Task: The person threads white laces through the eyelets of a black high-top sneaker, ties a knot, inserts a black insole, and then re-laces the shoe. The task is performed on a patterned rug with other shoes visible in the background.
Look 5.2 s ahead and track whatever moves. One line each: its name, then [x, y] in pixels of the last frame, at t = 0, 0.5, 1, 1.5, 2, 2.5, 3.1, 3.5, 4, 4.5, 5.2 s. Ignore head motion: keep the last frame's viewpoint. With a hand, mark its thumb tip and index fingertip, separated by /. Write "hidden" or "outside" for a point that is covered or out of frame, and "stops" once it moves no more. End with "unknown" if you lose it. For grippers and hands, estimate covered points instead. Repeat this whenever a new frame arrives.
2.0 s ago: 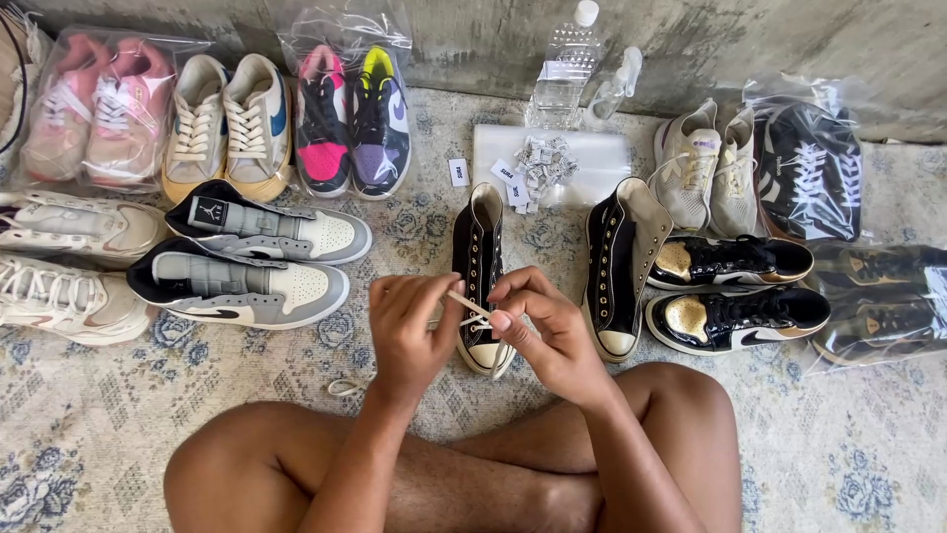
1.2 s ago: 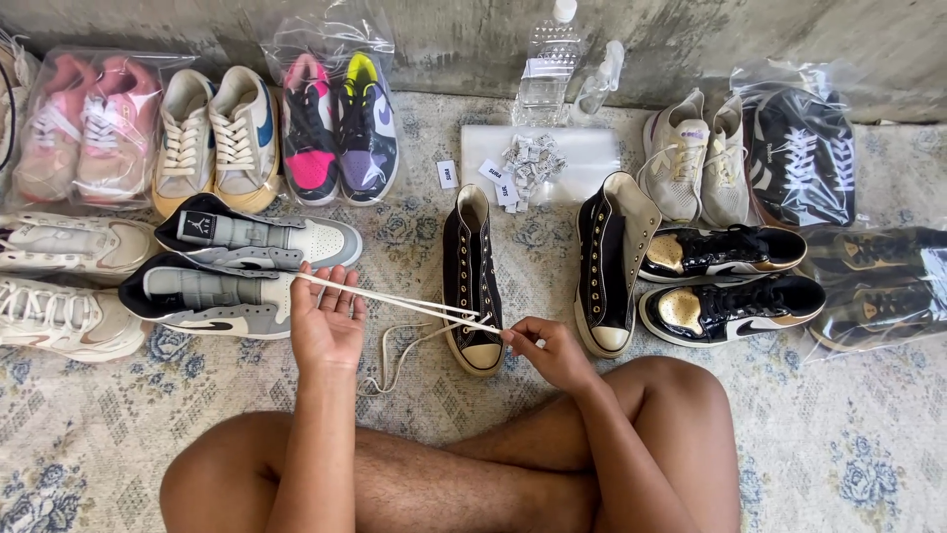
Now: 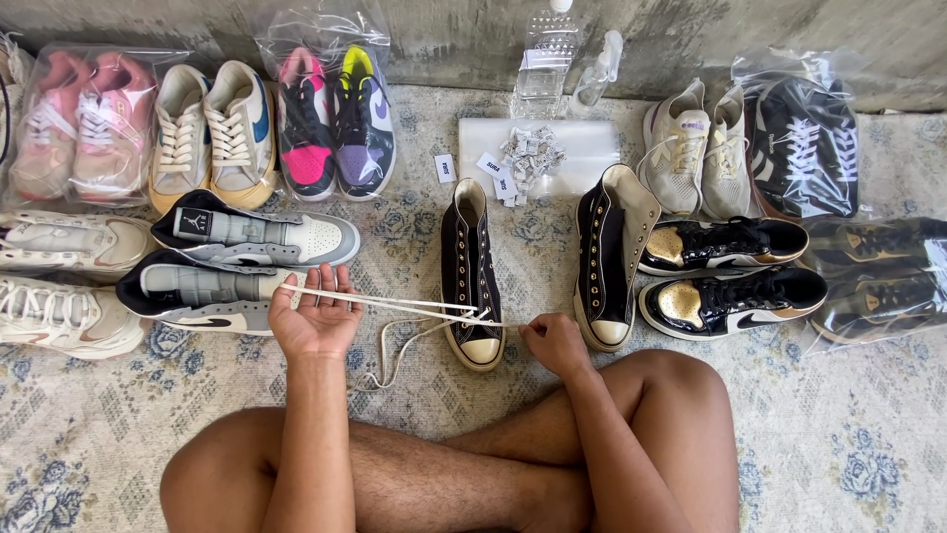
white shoelace: [411, 309] [421, 319] [469, 317] [470, 316] [470, 317] [451, 322] [464, 314] [474, 319] [476, 319] stops
left hand: [290, 274]/[308, 273] [302, 293]/[298, 287] [451, 328]/[452, 320] [445, 334]/[442, 331] [444, 339]/[438, 337] [430, 366]/[421, 361] [479, 345]/[475, 345] [463, 342]/[458, 344] [463, 315]/[459, 312] [493, 348]/[488, 349] [472, 329]/[462, 320]
right hand: [523, 330]/[527, 339] [526, 331]/[527, 338] [523, 327]/[524, 330] [522, 330]/[522, 335] [521, 328]/[519, 331] [517, 333]/[511, 340] [510, 338]/[515, 346] [507, 338]/[513, 348] [517, 337]/[522, 334] [510, 320]/[505, 335] [520, 325]/[515, 319]

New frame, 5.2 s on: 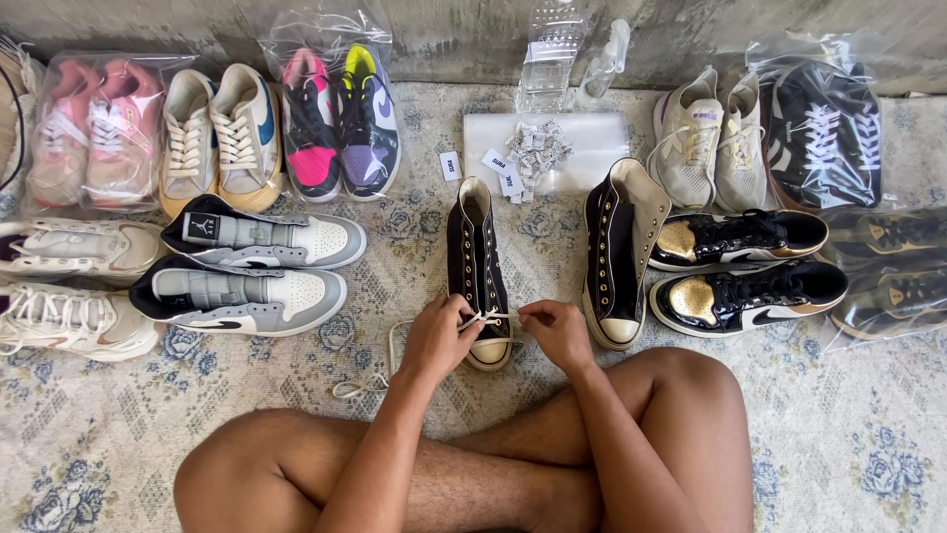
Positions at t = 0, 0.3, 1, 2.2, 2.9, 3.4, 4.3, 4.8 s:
left hand: [476, 327]/[466, 318] [474, 328]/[464, 326] [424, 290]/[422, 300] [473, 319]/[464, 316] [472, 320]/[464, 319] [472, 328]/[465, 326] [464, 333]/[463, 333] [467, 340]/[470, 341]
right hand: [525, 323]/[520, 316] [534, 320]/[527, 315] [580, 291]/[576, 292] [493, 358]/[491, 343] [541, 310]/[541, 295] [497, 317]/[503, 316] [500, 326]/[506, 331] [498, 329]/[503, 338]

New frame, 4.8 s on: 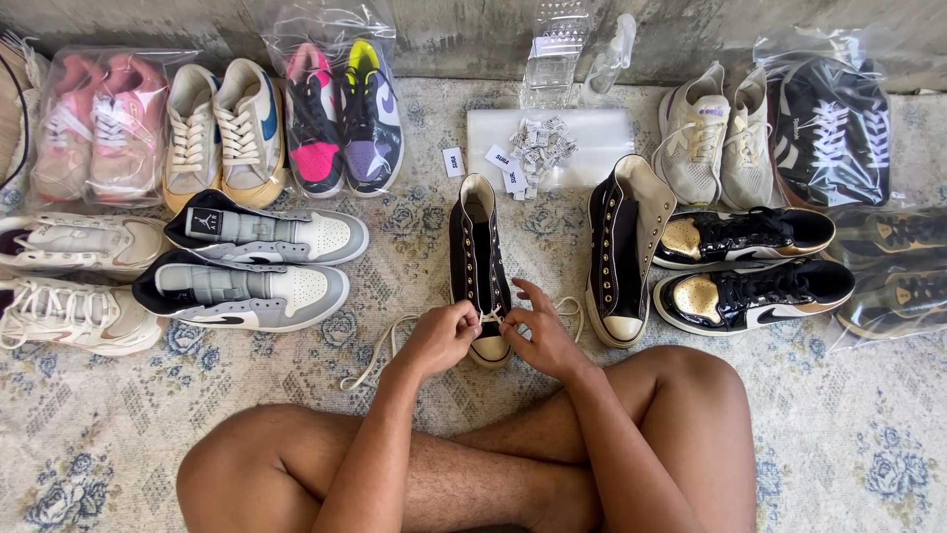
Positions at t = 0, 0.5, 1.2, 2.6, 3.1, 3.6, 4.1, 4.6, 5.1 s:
left hand: [472, 336]/[474, 336] [480, 326]/[477, 325] [480, 327]/[483, 326] [489, 346]/[483, 352] [492, 351]/[489, 355] [493, 363]/[490, 369] [491, 365]/[486, 372] [474, 346]/[475, 352] [495, 326]/[489, 342]
right hand: [502, 325]/[507, 334] [500, 324]/[501, 325] [496, 326]/[495, 322] [498, 335]/[496, 331] [499, 339]/[487, 334] [489, 342]/[490, 337] [487, 341]/[490, 337] [491, 338]/[492, 338] [492, 340]/[491, 345]

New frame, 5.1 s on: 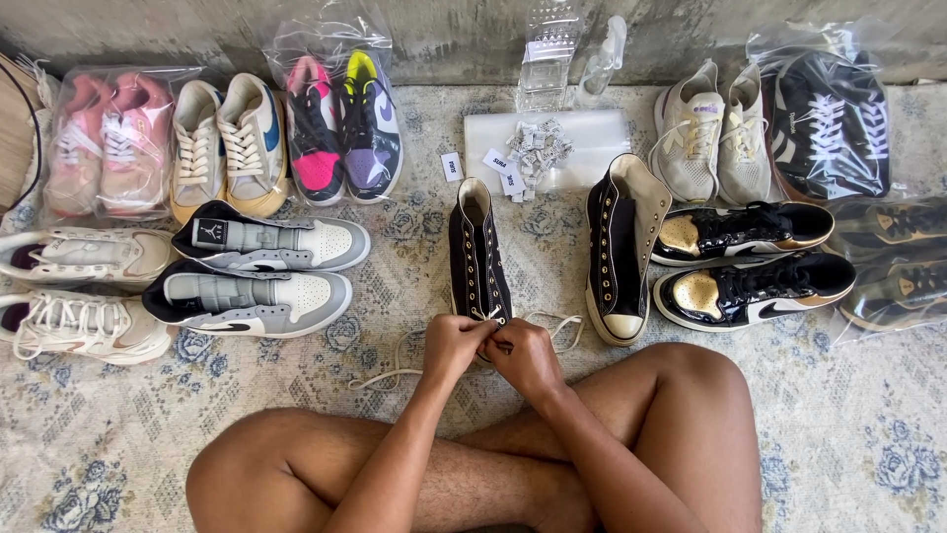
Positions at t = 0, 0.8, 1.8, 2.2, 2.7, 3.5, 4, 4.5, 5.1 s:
left hand: [492, 325]/[487, 342] [489, 328]/[479, 338] [489, 324]/[479, 331] [491, 325]/[480, 331] [479, 321]/[481, 329] [490, 335]/[473, 322] [483, 325]/[480, 328] [490, 325]/[485, 332] [488, 334]/[488, 339]
right hand: [490, 339]/[489, 345] [493, 351]/[497, 355] [488, 350]/[496, 356] [488, 355]/[497, 359] [500, 345]/[506, 349] [504, 343]/[508, 348] [492, 350]/[507, 357] [490, 354]/[501, 359] [484, 357]/[497, 362]

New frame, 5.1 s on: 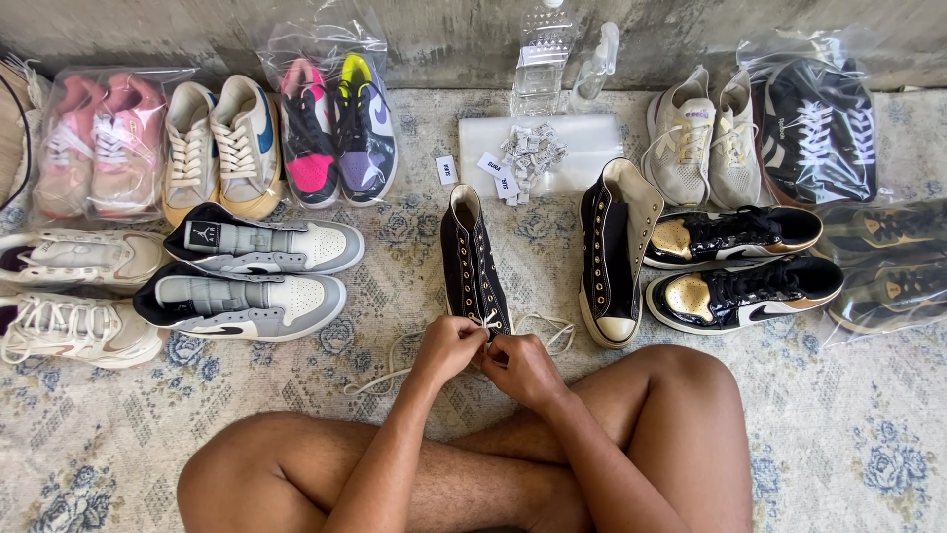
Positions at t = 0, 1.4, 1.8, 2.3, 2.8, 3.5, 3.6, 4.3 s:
left hand: [484, 338]/[484, 343] [485, 340]/[488, 340] [489, 339]/[490, 342] [493, 345]/[491, 352] [486, 353]/[486, 363] [478, 345]/[483, 347] [478, 345]/[483, 347] [473, 349]/[476, 356]
right hand: [480, 360]/[493, 366] [488, 366]/[498, 371] [508, 339]/[500, 333] [496, 334]/[494, 330] [503, 328]/[495, 320] [484, 332]/[489, 325] stops

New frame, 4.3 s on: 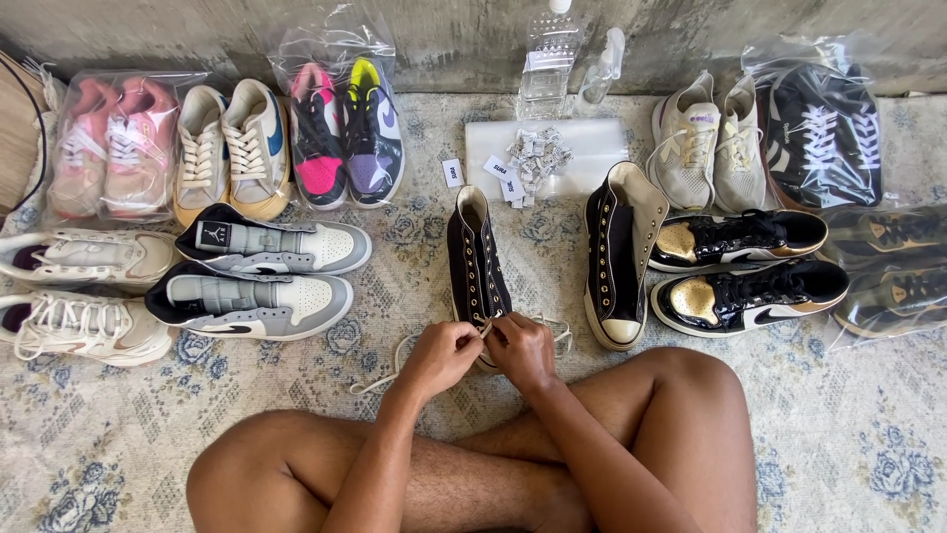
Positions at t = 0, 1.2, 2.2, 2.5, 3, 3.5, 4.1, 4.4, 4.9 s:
left hand: [477, 346]/[480, 353] [485, 346]/[486, 333] [475, 351]/[478, 353] [465, 352]/[468, 362] [472, 352]/[468, 366] [481, 357]/[476, 370] [494, 366]/[489, 379] [501, 374]/[500, 376] [500, 375]/[498, 374]

